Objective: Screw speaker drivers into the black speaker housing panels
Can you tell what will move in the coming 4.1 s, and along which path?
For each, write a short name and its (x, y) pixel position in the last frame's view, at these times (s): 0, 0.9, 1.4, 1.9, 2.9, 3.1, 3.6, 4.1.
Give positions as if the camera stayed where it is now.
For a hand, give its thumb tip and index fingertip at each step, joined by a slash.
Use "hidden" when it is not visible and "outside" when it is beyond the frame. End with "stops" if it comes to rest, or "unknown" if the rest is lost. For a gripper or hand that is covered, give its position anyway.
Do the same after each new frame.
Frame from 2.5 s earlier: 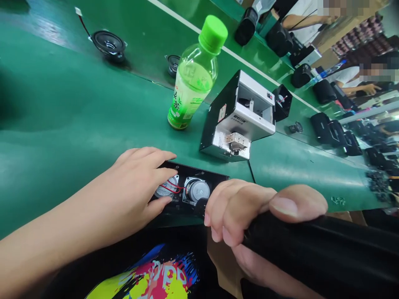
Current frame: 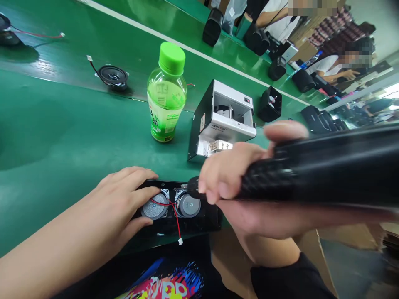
black electric screwdriver: hidden (260, 163) hidden hidden hidden hidden (252, 257) hidden

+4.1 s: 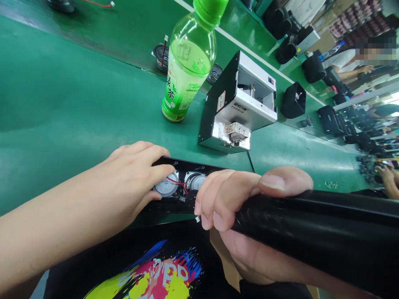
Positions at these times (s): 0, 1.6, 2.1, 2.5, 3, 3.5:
black speaker housing with two drivers: (182, 186) hidden (208, 185) (207, 182) stops

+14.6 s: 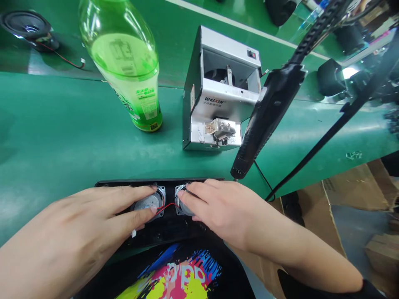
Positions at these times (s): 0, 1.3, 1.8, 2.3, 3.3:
black electric screwdriver: (265, 120) (339, 134) (390, 120) outside hidden
round speaker driver with red wire: (186, 199) (196, 203) hidden hidden (193, 199)
right hand: (191, 207)/(181, 196) (374, 123)/(319, 113) outside/(332, 106) outside/(344, 102) unknown

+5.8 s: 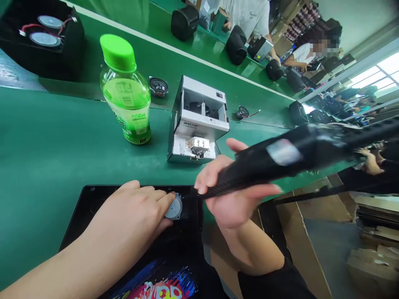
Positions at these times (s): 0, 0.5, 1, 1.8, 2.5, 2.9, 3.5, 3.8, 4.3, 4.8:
black electric screwdriver: (262, 164) (306, 92) (285, 229) (239, 262) (242, 266) (240, 266) (236, 264) (238, 271) (242, 279) (268, 253)
black speaker housing: (138, 216) (143, 218) (140, 214) (137, 212) (143, 212) (144, 208) (146, 207) (145, 208) stops
left hand: (162, 213)/(167, 208) (163, 214)/(172, 198) (163, 213)/(167, 211) (165, 211)/(168, 208) (159, 211)/(167, 209) (165, 214)/(167, 210) (165, 215)/(166, 212) (163, 215)/(166, 210) (163, 215)/(168, 206) (166, 215)/(167, 213)

